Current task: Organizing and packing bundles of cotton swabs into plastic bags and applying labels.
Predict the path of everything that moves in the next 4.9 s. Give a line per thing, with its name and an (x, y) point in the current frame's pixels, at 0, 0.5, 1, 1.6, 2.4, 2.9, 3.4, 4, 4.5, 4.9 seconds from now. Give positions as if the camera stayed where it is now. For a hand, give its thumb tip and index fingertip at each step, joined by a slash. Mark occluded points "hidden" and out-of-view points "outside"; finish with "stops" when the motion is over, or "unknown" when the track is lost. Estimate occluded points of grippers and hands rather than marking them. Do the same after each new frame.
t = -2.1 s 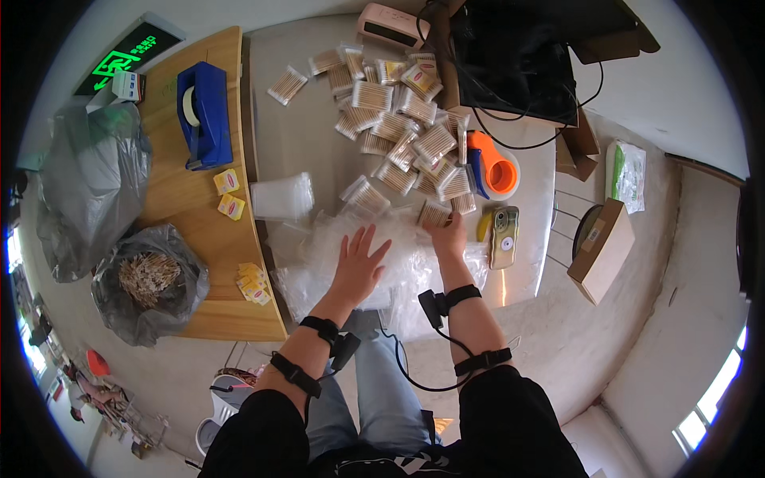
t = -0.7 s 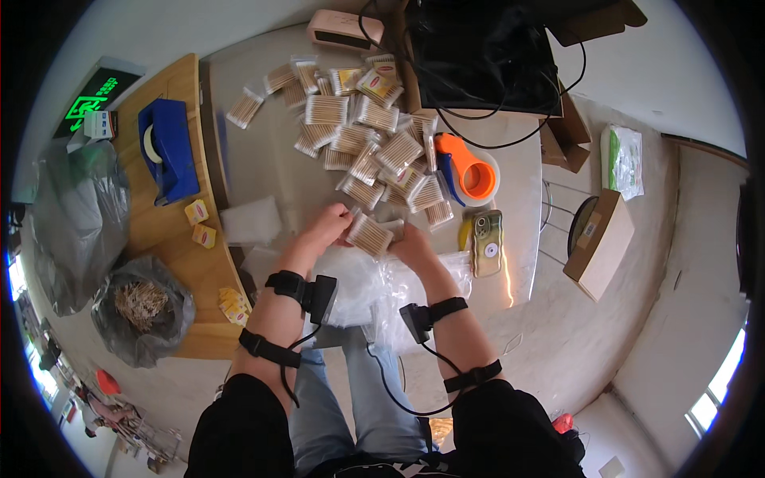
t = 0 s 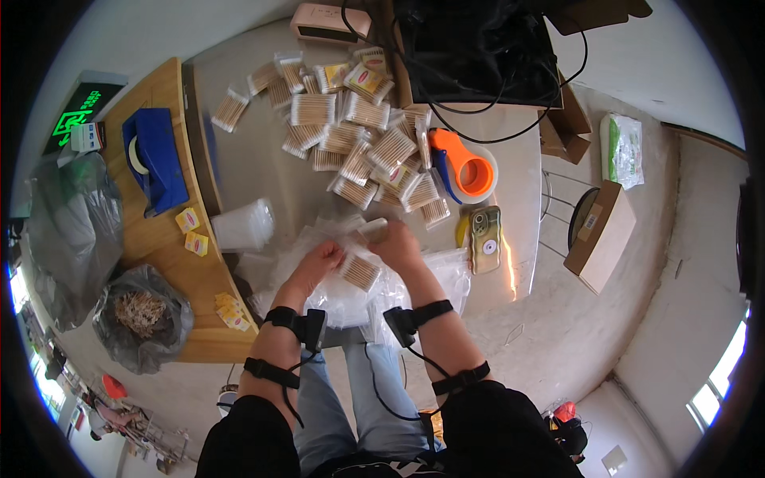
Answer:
bunch of cotton swab packets: (382, 182) (378, 180) (383, 171) (382, 212) (145, 275) stops
bunch of cotton swab packets: hidden hidden hidden (333, 134) (333, 134) (333, 134) (349, 126) (358, 149) (365, 176) (261, 267)
left hand: (344, 253)/(344, 259) (334, 175)/(327, 171) (373, 164)/(350, 147) (359, 220)/(340, 190) (122, 320)/(111, 320) (220, 250)/(197, 228) (307, 117)/(293, 114) (332, 141)/(310, 130) (337, 176)/(320, 155) (232, 282)/(216, 260)
right hand: (369, 244)/(382, 224) (416, 207)/(438, 196) (389, 182)/(395, 168) (386, 245)/(400, 196) (171, 301)/(172, 271) (389, 206)/(426, 192) (396, 150)/(422, 127) (366, 169)/(406, 139) (374, 210)/(399, 169) (281, 303)/(287, 249)

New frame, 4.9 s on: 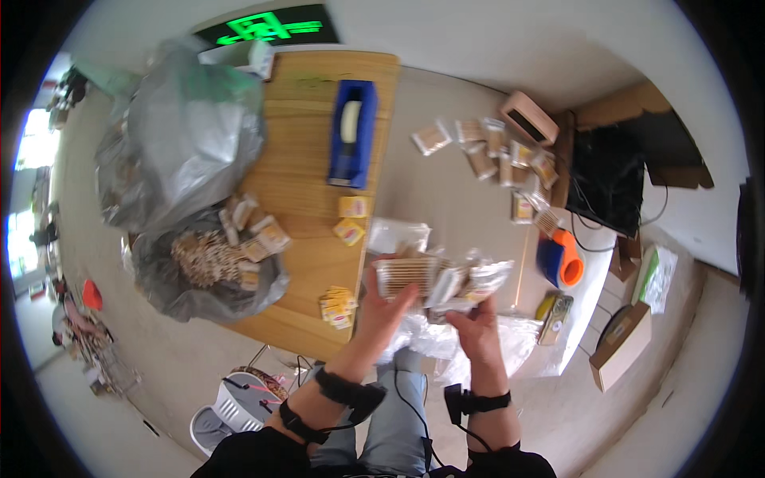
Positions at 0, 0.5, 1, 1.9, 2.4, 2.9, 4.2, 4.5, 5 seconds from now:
bunch of cotton swab packets: (440, 282) (232, 239) (256, 223) (256, 223) (256, 223) (256, 223) hidden hidden hidden
bunch of cotton swab packets: (502, 155) (502, 155) (502, 155) (497, 171) (491, 199) (503, 203) (253, 222) stops
bunch of cotton swab packets: hidden hidden hidden hidden hidden hidden (499, 229) (489, 223) (473, 215)
left hand: (413, 285)/(392, 259) (204, 259)/(188, 258) (345, 254)/(322, 226) (498, 171)/(483, 141) (488, 195)/(464, 168) (513, 205)/(497, 188) (422, 251)/(403, 211) (490, 225)/(472, 190) (482, 215)/(474, 195)
right hand: (445, 316)/(466, 276) (267, 251)/(278, 214) (488, 282)/(500, 274) (501, 182)/(516, 164) (500, 199)/(530, 185) (507, 211)/(520, 204) (503, 255)/(541, 250) (487, 235)/(524, 229) (476, 229)/(496, 217)

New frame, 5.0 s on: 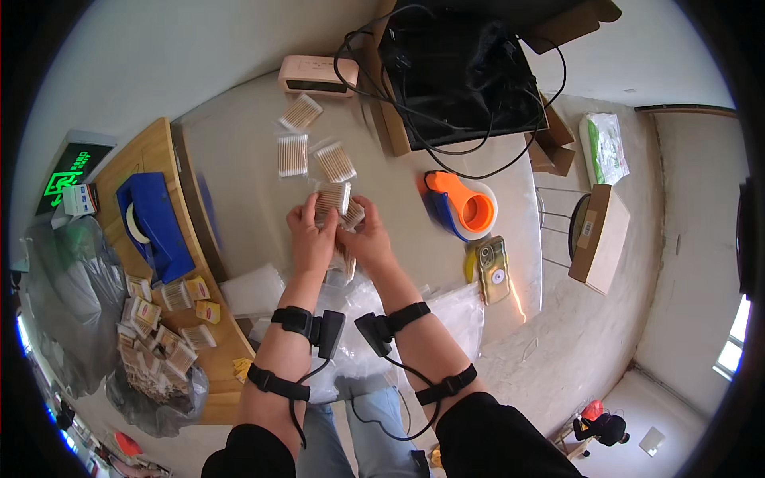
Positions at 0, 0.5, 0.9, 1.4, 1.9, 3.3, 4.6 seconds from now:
bunch of cotton swab packets: (337, 209) (349, 220) (211, 326) (160, 333) (160, 333) hidden hidden
small bunch of cotton swab packets: (311, 143) (311, 143) (311, 143) (311, 143) (319, 141) (225, 343) hidden
left hand: (333, 210)/(316, 193) (338, 236)/(324, 215) (188, 361)/(176, 342) (134, 362)/(111, 360) (224, 358)/(192, 342) (173, 458)/(159, 455) outside
right hand: (334, 230)/(356, 201) (338, 256)/(356, 222) (202, 379)/(182, 339) (224, 283)/(217, 245) (293, 171)/(309, 113) (211, 372)/(214, 333) (183, 401)/(180, 391)

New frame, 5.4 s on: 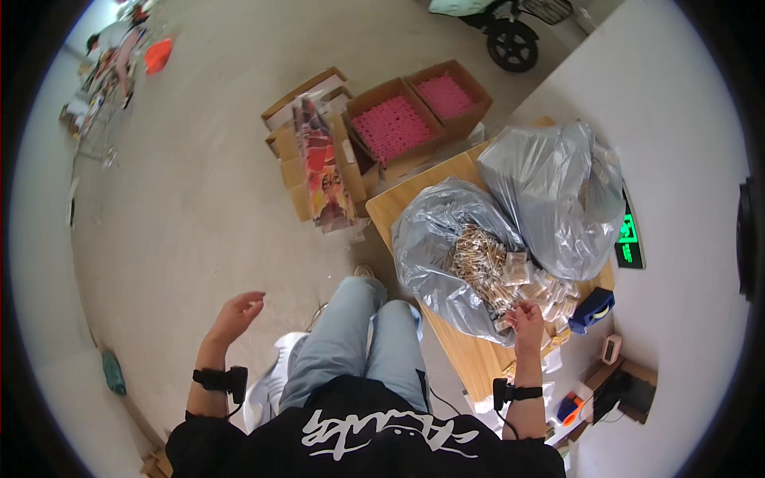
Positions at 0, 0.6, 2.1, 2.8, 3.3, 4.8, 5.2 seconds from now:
cotton swab packet with yellow label: hidden hidden (490, 298) (468, 338) stops
left hand: (260, 304)/(263, 296) (383, 280)/(392, 268) (474, 290)/(477, 271) (459, 330)/(454, 331) (468, 324)/(463, 322) (461, 332)/(457, 326) (461, 333)/(457, 326)
right hand: (518, 307)/(520, 301) (508, 320)/(513, 318) (500, 303)/(513, 299) (482, 333)/(493, 331) (461, 334)/(470, 333) (471, 338)/(482, 336) (467, 340)/(482, 337)

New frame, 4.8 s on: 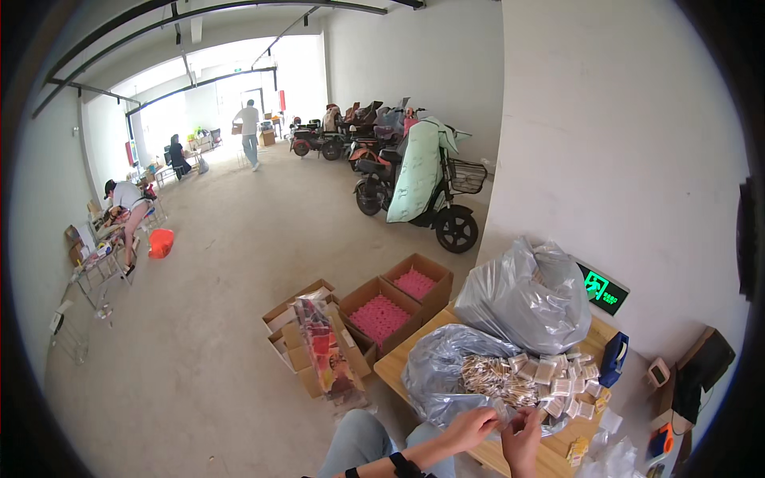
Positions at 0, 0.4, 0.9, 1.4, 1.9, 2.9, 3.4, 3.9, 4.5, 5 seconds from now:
left hand: (497, 422)/(492, 420) (499, 424)/(492, 422) (498, 426)/(490, 424) (497, 428)/(492, 424) (493, 427)/(486, 425) (489, 407)/(486, 412) (495, 400)/(491, 402) (500, 397)/(497, 400) (512, 403)/(497, 413) (508, 398)/(494, 409)
right hand: (510, 425)/(519, 414) (508, 426)/(519, 413) (503, 426)/(513, 413) (504, 428)/(511, 419) (508, 427)/(515, 414) (514, 428)/(521, 424) (532, 420)/(534, 416) (517, 419)/(524, 410) (523, 420)/(531, 414) (530, 419)/(526, 419)

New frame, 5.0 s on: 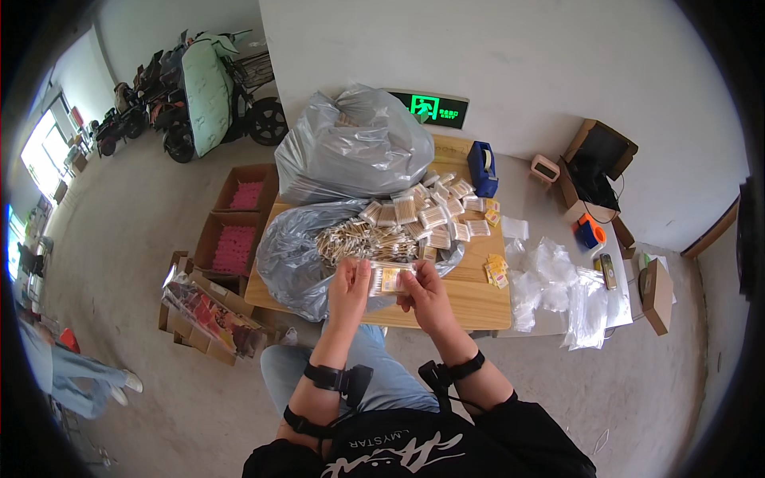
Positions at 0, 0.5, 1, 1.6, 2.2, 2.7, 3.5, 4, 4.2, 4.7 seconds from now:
cotton swab packet with yellow label: (388, 280) (385, 282) (384, 283) (387, 281) (383, 281) (356, 269) (351, 305) (350, 312) (353, 315) hidden
gray plastic bag of loose cotton swabs: (343, 252) (343, 252) (343, 252) (343, 252) (343, 252) (343, 252) (343, 261) (343, 259) (346, 262) (357, 284)
left hand: (367, 261)/(362, 279) (364, 262)/(361, 271) (365, 263)/(367, 274) (361, 265)/(362, 280) (359, 266)/(354, 278) (335, 259)/(336, 269) (336, 285)/(328, 294) (338, 292)/(330, 300) (343, 297)/(334, 304) (354, 306)/(343, 310)
right hand: (408, 271)/(405, 271) (412, 266)/(400, 276) (410, 265)/(401, 272) (415, 264)/(408, 269) (409, 261)/(409, 264) (413, 239)/(411, 243) (402, 299)/(403, 279) (410, 299)/(406, 291) (417, 306)/(413, 300) (434, 323)/(426, 317)

